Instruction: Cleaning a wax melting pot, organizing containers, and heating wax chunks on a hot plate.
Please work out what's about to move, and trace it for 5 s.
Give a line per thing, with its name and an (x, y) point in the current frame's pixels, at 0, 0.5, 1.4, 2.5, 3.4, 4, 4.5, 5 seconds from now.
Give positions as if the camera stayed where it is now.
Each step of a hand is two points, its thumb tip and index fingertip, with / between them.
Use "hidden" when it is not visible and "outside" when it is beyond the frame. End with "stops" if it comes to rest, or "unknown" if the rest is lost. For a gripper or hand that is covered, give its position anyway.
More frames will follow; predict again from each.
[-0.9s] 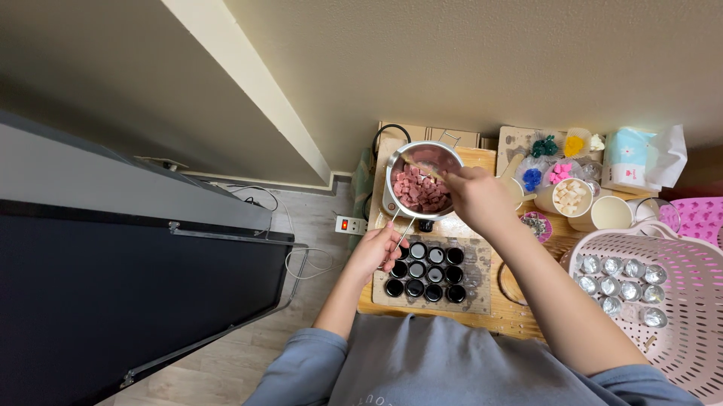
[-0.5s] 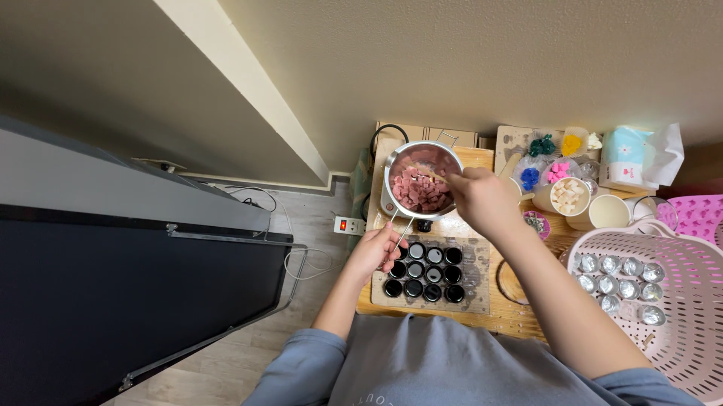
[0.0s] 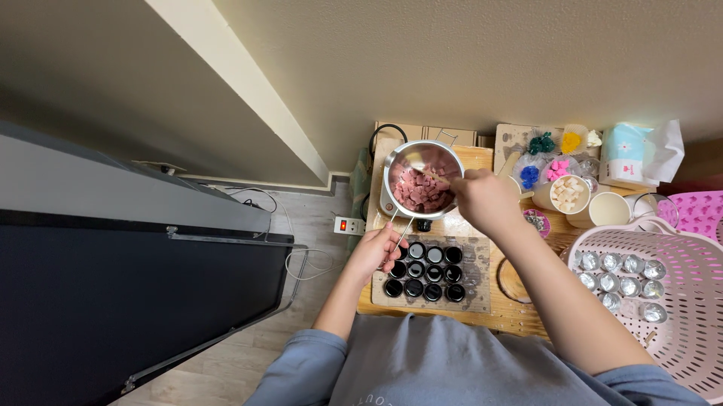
wooden stirring stick: (430, 176) (427, 179) (424, 196) (440, 191) (431, 199) (429, 196) (443, 190) (450, 195)
left hand: (389, 222)/(404, 248) (389, 222)/(404, 247) (389, 222)/(404, 248) (388, 222)/(403, 248) (388, 221)/(403, 248) (389, 223)/(403, 248) (388, 222)/(402, 249) (377, 216)/(384, 242)
right hand: (461, 190)/(454, 183) (454, 195)/(448, 188) (446, 200)/(449, 197) (465, 200)/(466, 198) (452, 206)/(450, 199) (447, 205)/(447, 202) (459, 201)/(464, 202) (467, 206)/(464, 202)

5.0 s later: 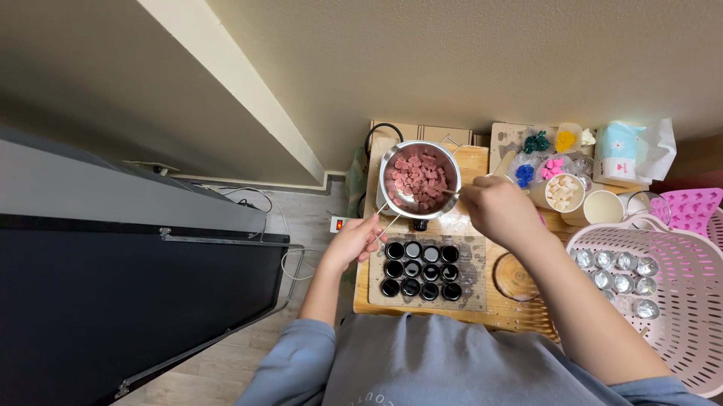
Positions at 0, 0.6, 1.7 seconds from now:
wooden stirring stick: (447, 192) (421, 202) (437, 183)
left hand: (374, 214)/(381, 239) (383, 226)/(371, 217) (374, 226)/(372, 203)
right hand: (465, 203)/(462, 199) (436, 208)/(440, 207) (465, 193)/(463, 188)

